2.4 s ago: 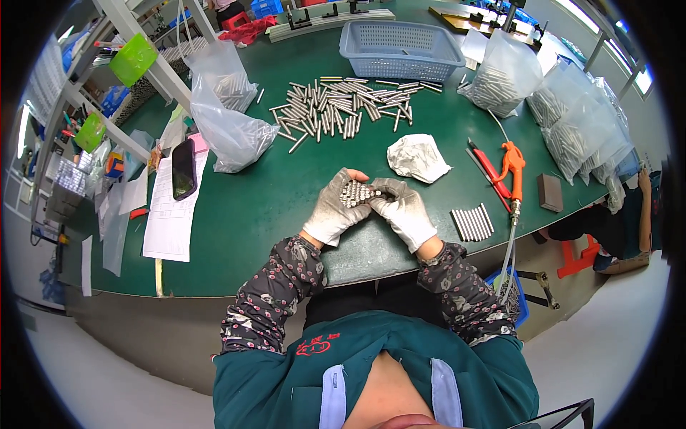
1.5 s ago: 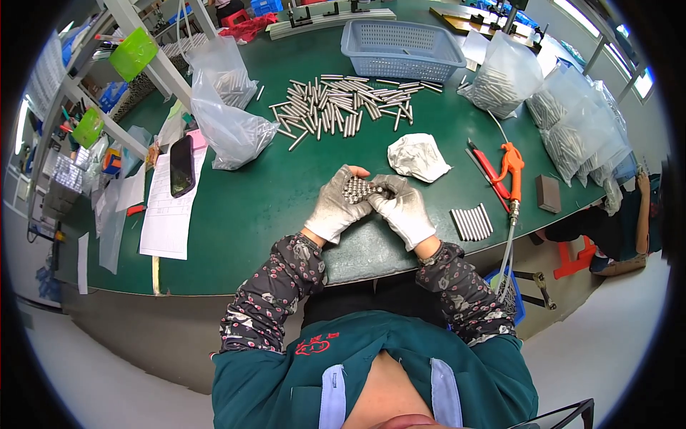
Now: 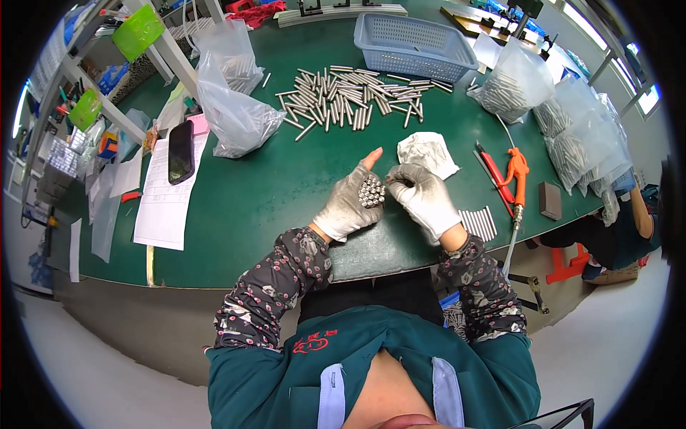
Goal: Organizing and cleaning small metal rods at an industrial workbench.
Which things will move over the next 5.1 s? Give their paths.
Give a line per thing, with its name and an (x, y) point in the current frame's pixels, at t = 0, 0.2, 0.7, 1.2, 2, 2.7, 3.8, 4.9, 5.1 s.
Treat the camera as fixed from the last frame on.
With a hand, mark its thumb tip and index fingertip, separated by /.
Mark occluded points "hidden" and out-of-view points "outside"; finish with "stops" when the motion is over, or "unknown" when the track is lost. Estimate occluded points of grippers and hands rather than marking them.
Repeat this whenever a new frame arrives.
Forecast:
right hand: (392, 188)/(389, 181) (390, 183)/(388, 177) (387, 185)/(387, 179) (392, 167)/(391, 158) (400, 123)/(396, 119) (385, 179)/(383, 174) (389, 161)/(390, 158) (394, 177)/(387, 172) (388, 189)/(383, 186)

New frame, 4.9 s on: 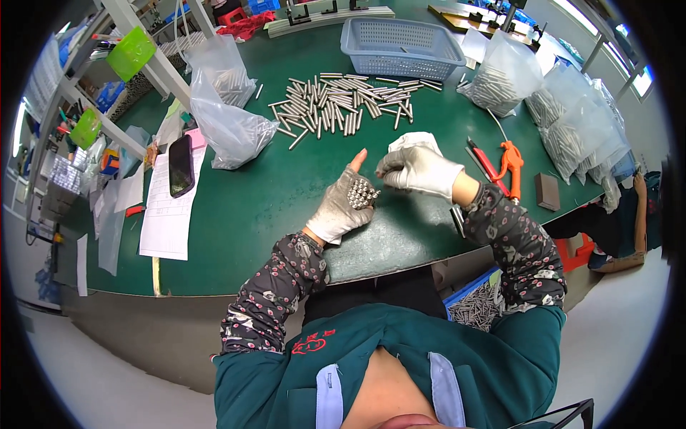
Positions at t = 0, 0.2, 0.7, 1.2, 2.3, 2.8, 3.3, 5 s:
small metal rod: hidden hidden hidden hidden hidden (360, 135) (410, 50) hidden
left hand: (370, 214)/(361, 152) (369, 213)/(359, 151) (371, 214)/(355, 150) (372, 218)/(352, 150) (377, 211)/(349, 145) (371, 216)/(348, 150) (372, 218)/(338, 147) (371, 212)/(333, 146)
right hand: (384, 178)/(378, 174) (379, 190)/(375, 188) (373, 190)/(370, 191) (369, 193)/(365, 194) (372, 190)/(369, 181) (372, 124)/(372, 121) (407, 47)/(409, 36) (361, 184)/(353, 177)

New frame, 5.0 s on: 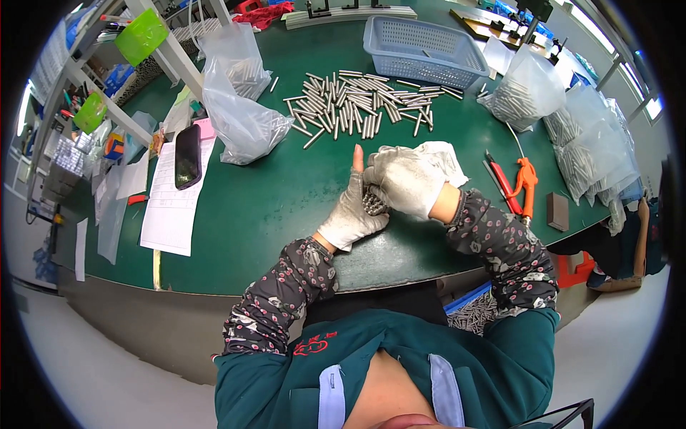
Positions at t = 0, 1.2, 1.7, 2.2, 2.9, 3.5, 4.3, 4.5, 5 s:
left hand: (385, 218)/(351, 148) (387, 224)/(359, 152) (384, 218)/(356, 148) (389, 219)/(353, 147) (387, 223)/(358, 154) (396, 218)/(355, 146) (384, 230)/(374, 173) stops
right hand: (378, 191)/(370, 183) (443, 52)/(446, 43) (377, 183)/(372, 175) (377, 189)/(373, 183) (434, 55)/(432, 52) (382, 208)/(385, 179) (370, 214)/(376, 185) (370, 211)/(375, 183) (368, 205)/(375, 176)

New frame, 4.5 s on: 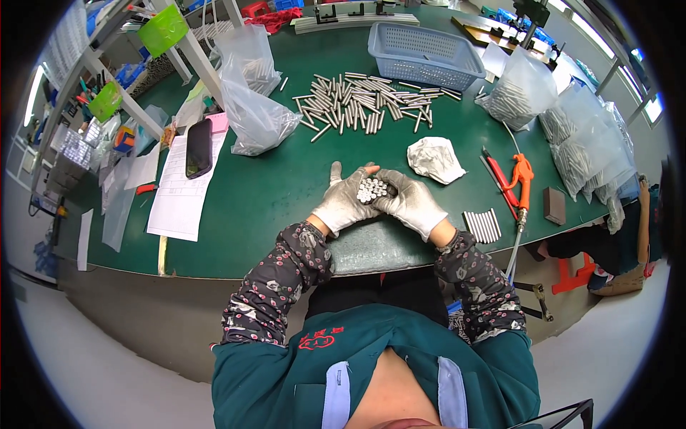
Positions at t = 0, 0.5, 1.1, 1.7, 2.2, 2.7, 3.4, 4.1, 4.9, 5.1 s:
right hand: (372, 202)/(377, 177) (371, 196)/(378, 170) (370, 199)/(374, 175) (374, 200)/(377, 173) (388, 192)/(387, 175) (381, 188)/(376, 180) (375, 177)/(373, 172) (435, 52)/(435, 51) (373, 200)/(367, 188) (369, 199)/(369, 191)

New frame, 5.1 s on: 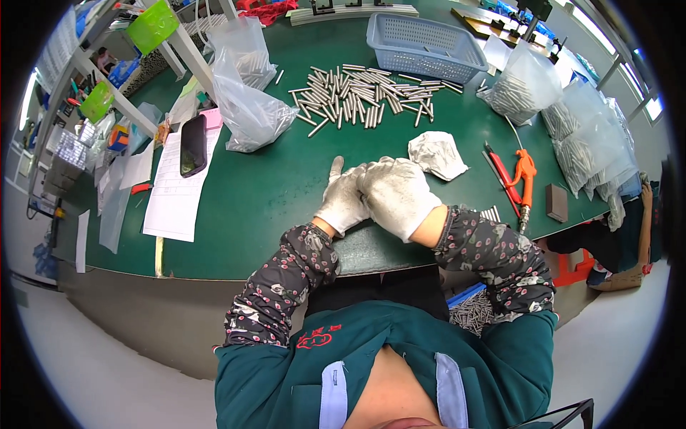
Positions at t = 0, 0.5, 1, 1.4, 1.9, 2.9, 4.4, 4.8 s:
small metal rod: hidden (373, 179) (372, 133) (440, 57) hidden hidden hidden hidden
left hand: (379, 204)/(379, 170) (383, 203)/(374, 174) (381, 206)/(370, 182) (380, 211)/(374, 188) (378, 208)/(372, 183) (377, 210)/(376, 179) (381, 202)/(374, 167) (380, 203)/(374, 167)
right hand: (368, 196)/(368, 187) (380, 179)/(379, 170) (386, 119)/(385, 114) (439, 45)/(441, 38) (392, 180)/(390, 175) (373, 187)/(371, 181) stops

